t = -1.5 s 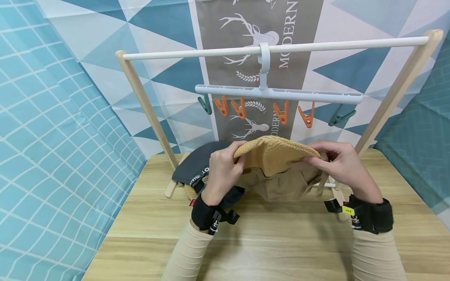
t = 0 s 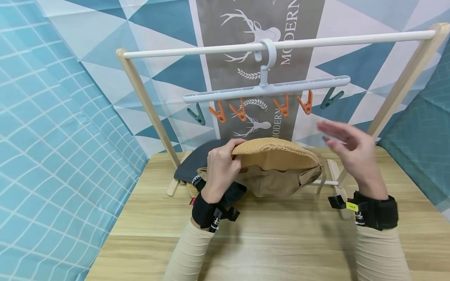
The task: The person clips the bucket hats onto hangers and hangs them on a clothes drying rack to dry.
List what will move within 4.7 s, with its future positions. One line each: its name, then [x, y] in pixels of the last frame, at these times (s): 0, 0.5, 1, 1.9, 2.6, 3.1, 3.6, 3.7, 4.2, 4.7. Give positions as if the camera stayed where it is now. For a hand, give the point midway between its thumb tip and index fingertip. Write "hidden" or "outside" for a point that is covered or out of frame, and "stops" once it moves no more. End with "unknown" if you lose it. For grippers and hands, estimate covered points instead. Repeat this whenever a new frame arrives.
right hand: [321, 131] [350, 98] [346, 90] [341, 102] [339, 120] [333, 129] [323, 132] [323, 132] [317, 136] [311, 144]

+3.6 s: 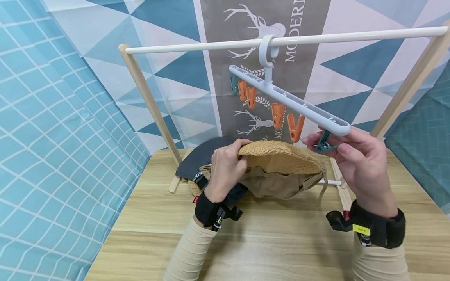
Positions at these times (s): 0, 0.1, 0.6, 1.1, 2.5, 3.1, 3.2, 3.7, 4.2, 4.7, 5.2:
tan bucket hat with woven brim: [280, 167] [280, 167] [280, 168] [280, 168] [288, 175] [288, 175] [289, 175] [290, 175] [294, 175] [297, 176] [297, 178]
pale blue hanger with orange and green clips: [271, 91] [271, 90] [271, 91] [269, 91] [265, 90] [263, 90] stops
left hand: [243, 147] [243, 147] [243, 147] [244, 147] [256, 153] [254, 153] [253, 153] [252, 152] [253, 152] [265, 153] [267, 153]
right hand: [328, 131] [328, 131] [322, 135] [315, 143] [299, 143] [298, 148] [298, 148] [304, 150] [310, 154] [315, 145] [310, 147]

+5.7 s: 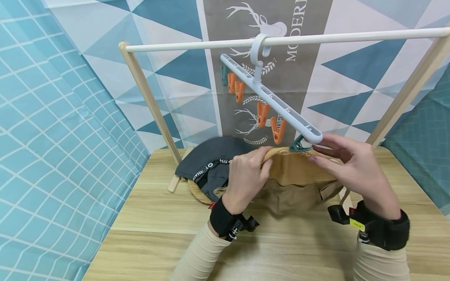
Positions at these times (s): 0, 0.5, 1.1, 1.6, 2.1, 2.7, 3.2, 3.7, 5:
tan bucket hat with woven brim: [298, 180] [299, 183] [298, 186] [298, 187] [294, 188] [295, 188] [295, 188] [295, 188] [298, 185]
left hand: [269, 153] [272, 153] [267, 161] [268, 162] [268, 162] [271, 161] [272, 161] [275, 161] [273, 156]
right hand: [308, 150] [303, 143] [303, 145] [300, 139] [294, 143] [291, 145] [290, 147] [290, 148] [306, 146]

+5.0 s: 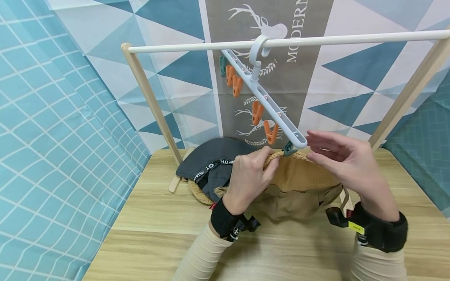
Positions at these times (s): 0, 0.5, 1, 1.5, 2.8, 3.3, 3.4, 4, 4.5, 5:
tan bucket hat with woven brim: [298, 186] [299, 187] [300, 187] [304, 185] [299, 181] [297, 183] [297, 182] [296, 183] [299, 177] [300, 173]
pale blue hanger with orange and green clips: [256, 87] [256, 87] [256, 87] [256, 87] [256, 87] [256, 87] [253, 86] [253, 86] [249, 87] [245, 88]
left hand: [273, 157] [273, 156] [275, 160] [275, 161] [254, 176] [255, 176] [256, 176] [266, 180] [269, 181] [270, 180]
right hand: [306, 146] [319, 167] [321, 164] [325, 161] [322, 157] [308, 136] [302, 135] [301, 132] [308, 122] [310, 114]

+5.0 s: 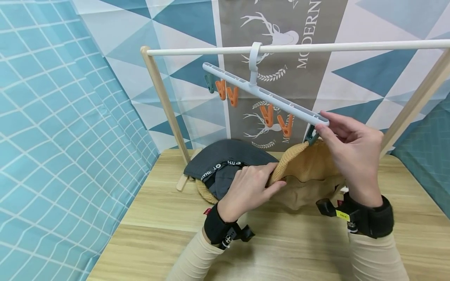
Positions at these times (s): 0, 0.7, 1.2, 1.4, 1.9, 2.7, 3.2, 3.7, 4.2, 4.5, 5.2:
tan bucket hat with woven brim: [308, 176] [303, 160] [297, 153] [298, 153] [307, 151] [323, 147] [323, 147] [315, 153] stops
pale blue hanger with orange and green clips: [256, 91] [241, 91] [234, 92] [236, 93] [253, 93] [281, 92] [284, 90] [282, 92] [282, 91] [282, 92] [277, 90]
left hand: [278, 181] [283, 173] [285, 173] [286, 173] [292, 177] [312, 179] [306, 174] [286, 165] [237, 149] [224, 152] [219, 156]
right hand: [319, 117] [309, 102] [303, 97] [305, 96] [324, 95] [358, 94] [359, 94] [350, 100] [352, 101] [352, 101] [356, 104]

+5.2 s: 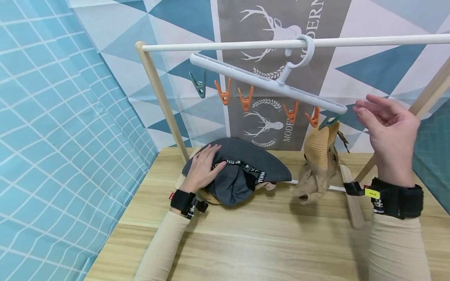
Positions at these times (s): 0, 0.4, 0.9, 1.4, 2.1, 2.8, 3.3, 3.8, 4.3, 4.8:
left hand: [218, 155] [218, 154] [216, 153] [214, 153] [207, 156] [208, 161] [206, 159] [206, 158] [203, 154] [198, 148]
right hand: [361, 102] [353, 117] [325, 143] [310, 176] stops

